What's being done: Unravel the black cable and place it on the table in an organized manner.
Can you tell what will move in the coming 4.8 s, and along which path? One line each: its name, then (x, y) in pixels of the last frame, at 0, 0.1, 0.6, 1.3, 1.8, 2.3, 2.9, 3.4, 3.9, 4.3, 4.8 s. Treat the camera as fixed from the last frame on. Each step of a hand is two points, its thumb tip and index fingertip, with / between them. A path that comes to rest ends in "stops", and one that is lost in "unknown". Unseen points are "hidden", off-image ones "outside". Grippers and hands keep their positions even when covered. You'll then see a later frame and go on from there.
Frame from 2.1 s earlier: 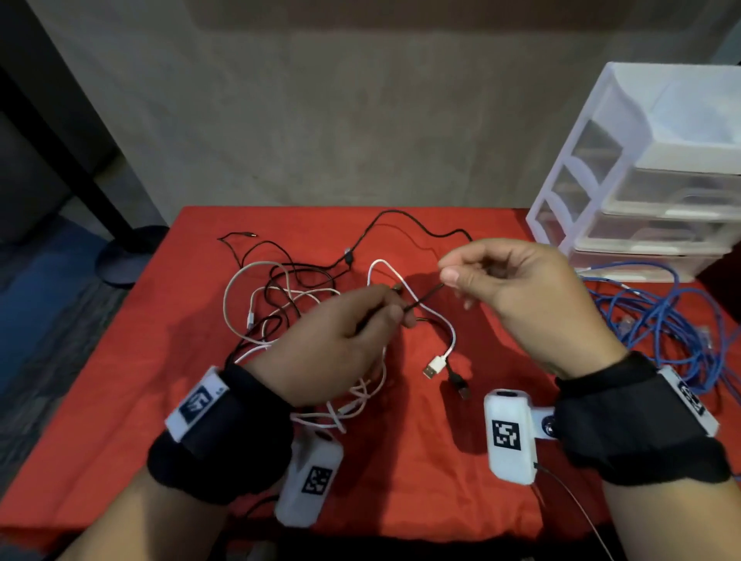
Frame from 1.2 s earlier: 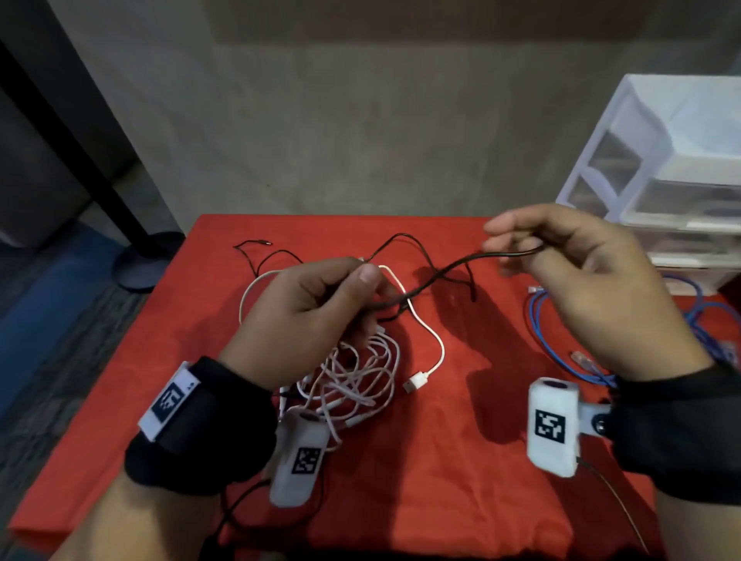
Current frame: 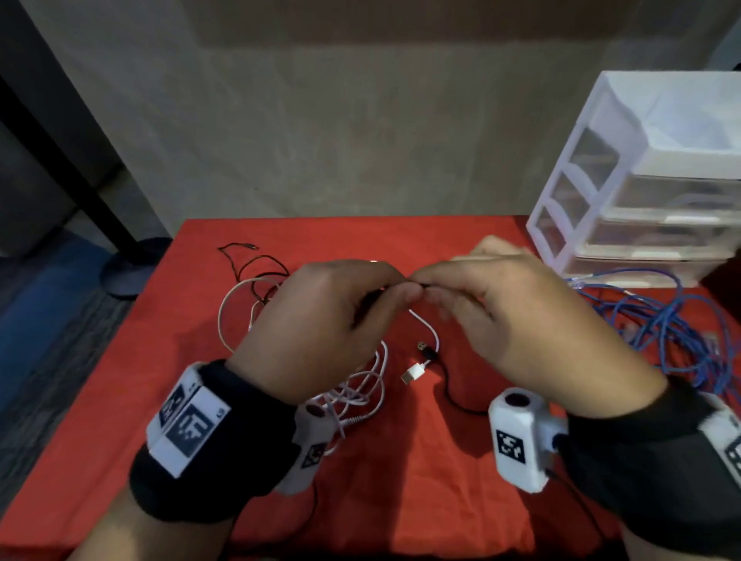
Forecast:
black USB cable: hidden hidden hidden (467, 339) (480, 232) (427, 282) (458, 275) (440, 296) hidden (470, 342) hidden
left hand: (416, 284)/(409, 302) (393, 271)/(387, 292) (403, 276)/(397, 288) (347, 253)/(345, 271) (351, 249)/(348, 271) (413, 259)/(406, 278) (371, 247)/(373, 262) (422, 288)/(405, 309) (370, 265)/(369, 282) (397, 313)/(396, 333) (433, 301)/(447, 304)
right hand: (423, 292)/(401, 287) (467, 253)/(446, 259) (446, 307)/(423, 229) (568, 214)/(560, 224) (583, 198)/(558, 216) (414, 280)/(407, 285) (486, 242)/(560, 113) (453, 289)/(458, 314) (485, 324)/(511, 337) (463, 408)/(470, 389) (458, 268)/(462, 272)

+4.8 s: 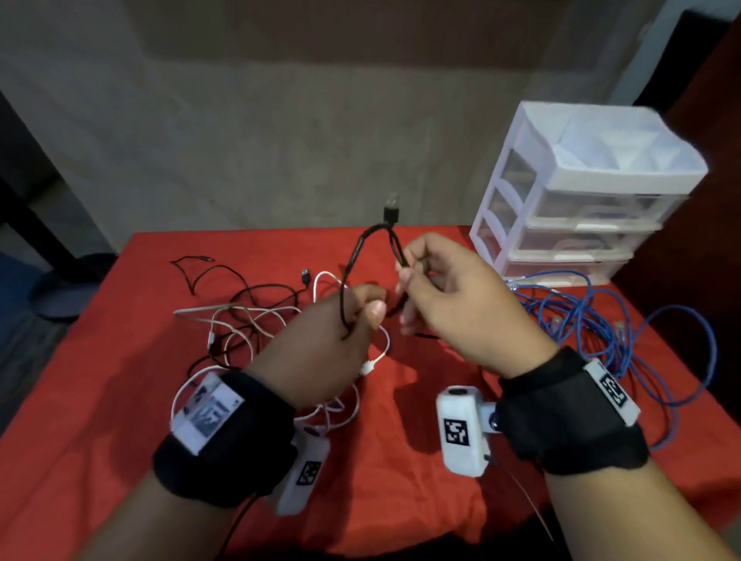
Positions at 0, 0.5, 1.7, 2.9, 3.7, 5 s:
black USB cable: (388, 231) hidden (499, 186) (432, 310) stops
thin black cable: (226, 268) (226, 268) (226, 268) hidden (285, 324) (389, 180)
left hand: (382, 302)/(395, 305) (354, 209)/(369, 225) (387, 237)/(400, 244) (280, 314)/(296, 327) (284, 334)/(297, 341) (337, 179)/(339, 202)
right hand: (403, 271)/(406, 274) (494, 124)/(504, 120) (444, 184)/(431, 183) (341, 283)/(332, 293) (319, 323)/(310, 330) (451, 184)/(445, 197)

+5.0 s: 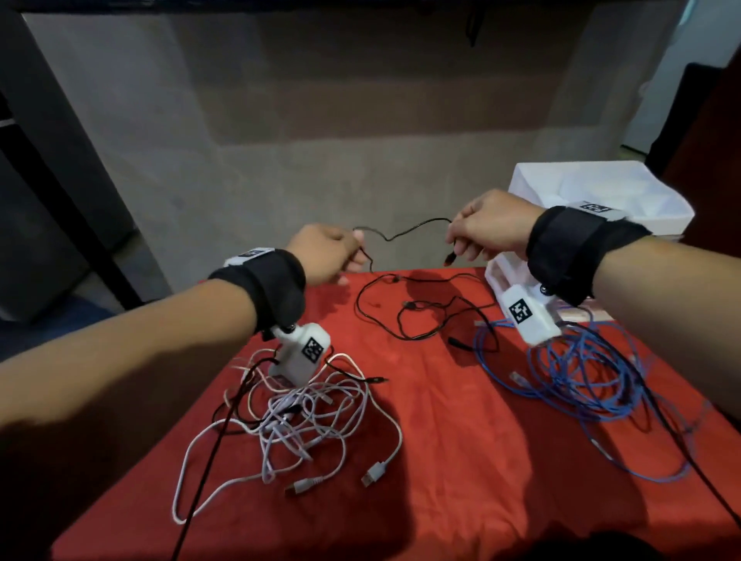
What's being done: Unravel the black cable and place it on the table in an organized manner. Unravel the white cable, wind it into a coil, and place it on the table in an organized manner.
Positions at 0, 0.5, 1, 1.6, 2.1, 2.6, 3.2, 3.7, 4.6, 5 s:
thin black cable: (399, 235) (417, 303) (414, 306) (410, 311) (410, 311) (410, 311) (410, 311) hidden hidden hidden
black cable: (278, 399) (318, 387) (285, 351) (343, 263) (334, 233) (362, 153) (461, 248) (489, 296) stops
white USB cable: (347, 361) (347, 361) (347, 361) (347, 361) (347, 361) (347, 361) (347, 361) (347, 358) (356, 295) (355, 258)
left hand: (361, 234)/(363, 251) (324, 373)/(333, 374) (330, 331)/(330, 334) (251, 269)/(243, 295) (298, 250)/(295, 274) (281, 270)/(288, 293) (358, 307)/(357, 298) (346, 376)/(349, 362) (314, 287)/(312, 306) (317, 300)/(305, 320)
right hand: (455, 234)/(451, 245) (416, 286)/(420, 296) (343, 330)/(347, 324) (449, 229)/(466, 244) (353, 237)/(360, 261) (448, 130)/(437, 159) (458, 240)/(457, 215) (369, 365)/(360, 371) (386, 317)/(391, 295) (398, 234)/(401, 261)

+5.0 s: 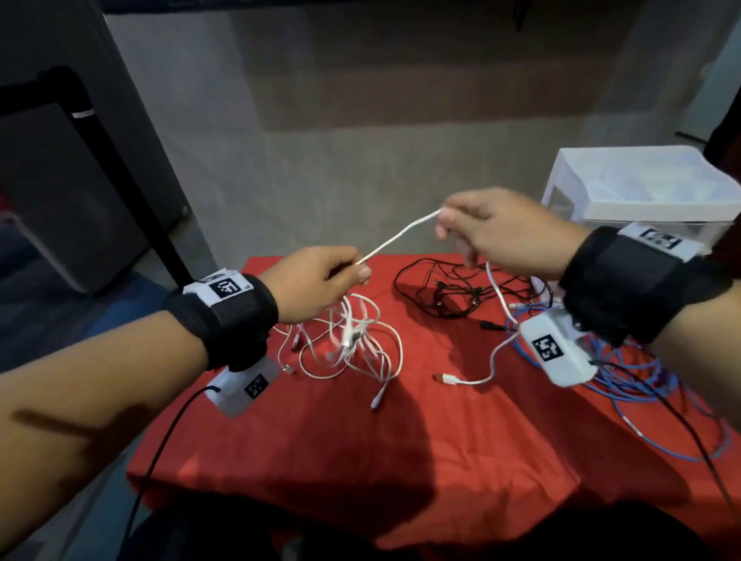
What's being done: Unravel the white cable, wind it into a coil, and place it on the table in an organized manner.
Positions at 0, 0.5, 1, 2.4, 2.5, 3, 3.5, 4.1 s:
white USB cable: (403, 232) (429, 258) (408, 244) (313, 55) (293, 52) (277, 281) (257, 214) (284, 308)
cream cable: (310, 323) (310, 323) (310, 323) (310, 323) (310, 323) (310, 323) (310, 323) (405, 333)
long white cable: (353, 335) (353, 335) (353, 335) (353, 335) (353, 335) (353, 335) (353, 335) (450, 371)
short white USB cable: (323, 394) (323, 394) (323, 394) (323, 394) (323, 394) (323, 394) (323, 394) (394, 381)
left hand: (367, 270)/(356, 287) (342, 267)/(347, 287) (395, 267)/(385, 281) (283, 131)/(301, 149) (240, 91)/(260, 106) (291, 279)/(294, 250) (240, 208)/(249, 221) (277, 309)/(283, 304)
right hand: (444, 210)/(445, 236) (500, 214)/(495, 239) (416, 247)/(424, 263) (412, 32)/(400, 57) (382, 50)/(369, 74) (300, 271)/(303, 283) (307, 362)/(303, 305) (443, 373)/(414, 356)

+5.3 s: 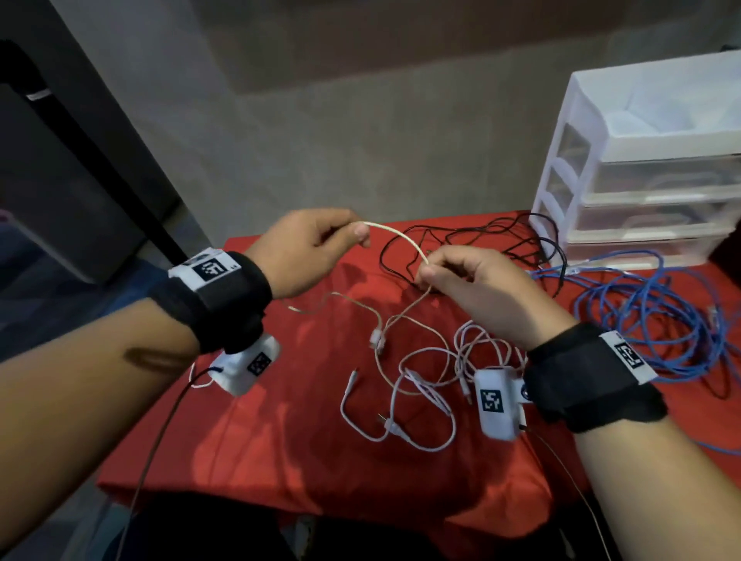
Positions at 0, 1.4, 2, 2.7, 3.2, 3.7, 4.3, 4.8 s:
cream cable: (411, 245) (362, 283) (291, 258) (247, 297) (216, 325) stops
long white cable: (484, 353) (484, 353) (484, 353) (434, 259) (432, 234) (387, 266) (274, 286) (256, 288)
short white USB cable: (405, 405) (405, 405) (405, 405) (405, 405) (405, 405) (405, 405) (416, 365) (397, 327)
left hand: (364, 226)/(366, 244) (370, 295)/(375, 275) (285, 251)/(268, 275) (383, 259)/(378, 244) (378, 228)/(381, 251) (365, 271)/(368, 279) (263, 269)/(256, 283) (338, 268)/(331, 279)
right hand: (425, 270)/(422, 286) (366, 281)/(371, 316) (452, 283)/(450, 275) (469, 227)/(462, 232) (521, 194)/(514, 196) (428, 239)/(414, 236) (418, 354)/(426, 349) (411, 292)/(418, 307)

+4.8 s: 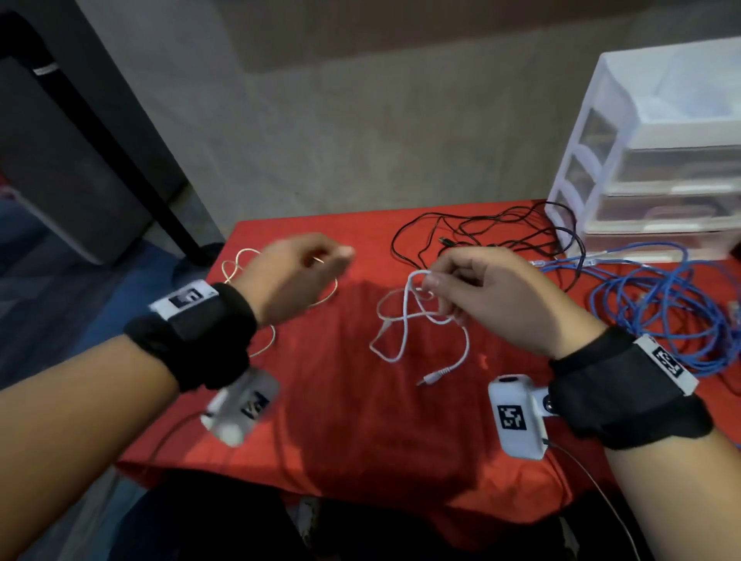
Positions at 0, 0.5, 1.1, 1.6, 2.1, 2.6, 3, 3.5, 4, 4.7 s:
short white USB cable: (417, 312) (449, 256) (369, 267) (315, 298) (403, 229) (373, 331) (414, 277) (422, 259) (416, 263) (393, 257)
left hand: (353, 253)/(345, 264) (362, 256)/(369, 290) (191, 210)/(204, 204) (307, 241)/(317, 217) (356, 254)/(370, 282) (333, 247)/(348, 266) (383, 277)/(405, 293) (395, 296)/(408, 300) (389, 272)/(397, 281) (370, 253)/(382, 268)
right hand: (428, 279)/(434, 294) (515, 224)/(509, 229) (435, 250)/(431, 252) (314, 321)/(327, 299) (413, 231)/(414, 246) (373, 351)/(391, 366) (401, 284)/(419, 287) (415, 270)/(411, 264) (413, 285)/(410, 279) (413, 264)/(406, 265)

